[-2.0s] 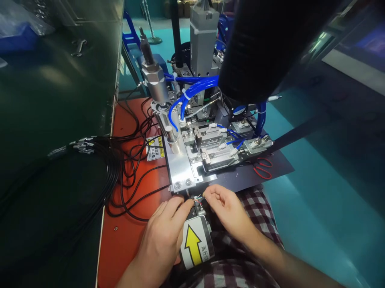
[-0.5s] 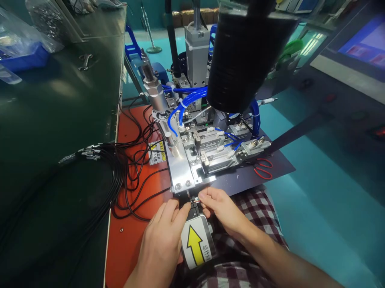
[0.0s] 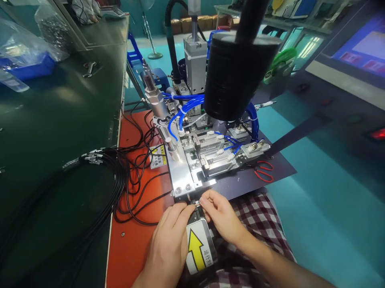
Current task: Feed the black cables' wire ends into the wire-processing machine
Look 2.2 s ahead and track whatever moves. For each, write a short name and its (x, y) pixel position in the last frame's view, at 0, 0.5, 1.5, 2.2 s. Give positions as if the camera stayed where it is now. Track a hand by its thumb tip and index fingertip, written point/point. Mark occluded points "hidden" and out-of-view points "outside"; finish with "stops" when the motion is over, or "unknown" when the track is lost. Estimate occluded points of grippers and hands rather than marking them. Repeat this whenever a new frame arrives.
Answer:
black cable with stripped wire ends: (141, 222) (142, 220) (135, 218) (136, 210)
left hand: (181, 220)/(195, 208) (182, 223)/(195, 207) (162, 242)/(169, 215) (159, 224)/(168, 200)
right hand: (199, 196)/(204, 206) (199, 194)/(205, 207) (211, 195)/(207, 204) (229, 208)/(224, 214)

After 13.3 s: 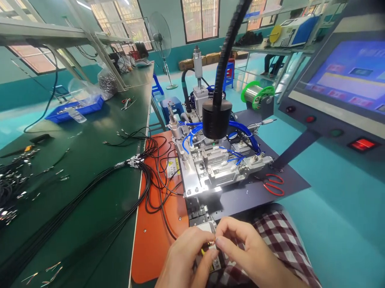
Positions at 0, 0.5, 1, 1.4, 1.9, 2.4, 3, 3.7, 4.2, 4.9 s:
left hand: (214, 246)/(216, 253) (212, 232)/(211, 238) (208, 232)/(207, 219) (206, 233)/(206, 215) (211, 235)/(208, 244) (209, 229)/(205, 241) (206, 226)/(206, 229) (203, 222)/(201, 231) (206, 223)/(202, 233) (206, 224)/(204, 234)
right hand: (213, 236)/(221, 248) (213, 221)/(215, 235) (209, 227)/(215, 237) (209, 223)/(214, 235) (212, 223)/(213, 233) (207, 230)/(210, 235) (205, 225)/(211, 236) (206, 230)/(208, 239) (209, 220)/(209, 227) (206, 224)/(208, 230)

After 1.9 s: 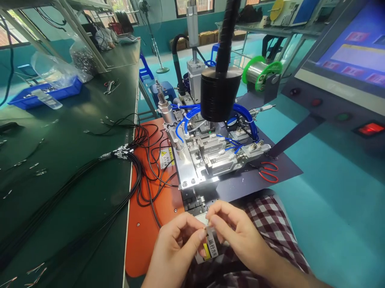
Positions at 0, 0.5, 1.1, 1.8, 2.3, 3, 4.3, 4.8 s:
left hand: (208, 228)/(205, 236) (206, 222)/(202, 233) (202, 219)/(202, 222) (199, 216)/(198, 224) (203, 216)/(199, 226) (203, 217)/(200, 226) (205, 216)/(200, 223) (192, 209)/(202, 207)
right hand: (209, 216)/(210, 225) (204, 224)/(207, 228) (202, 219)/(208, 229) (202, 222)/(205, 231) (206, 212)/(206, 219) (203, 216)/(205, 222) (204, 213)/(204, 220) (206, 195)/(212, 204)

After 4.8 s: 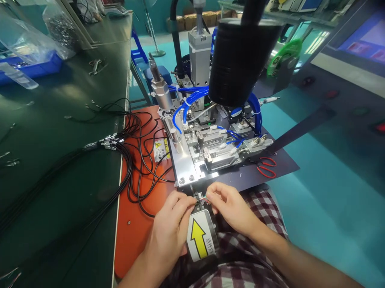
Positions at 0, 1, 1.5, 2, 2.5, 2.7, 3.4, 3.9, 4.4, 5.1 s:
left hand: (188, 207)/(198, 204) (186, 207)/(199, 196) stops

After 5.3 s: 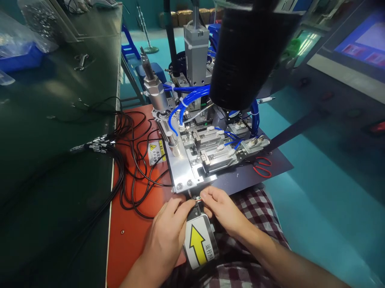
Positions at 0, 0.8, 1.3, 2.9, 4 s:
black cable with stripped wire ends: hidden hidden hidden (106, 239) (117, 258)
left hand: (185, 213)/(195, 204) (185, 216)/(196, 202) (167, 236)/(173, 212) (112, 241)/(127, 220) (192, 247)/(196, 234)
right hand: (198, 191)/(204, 204) (200, 191)/(204, 203) (198, 193)/(203, 203) (213, 262)/(211, 256) (198, 233)/(199, 237)

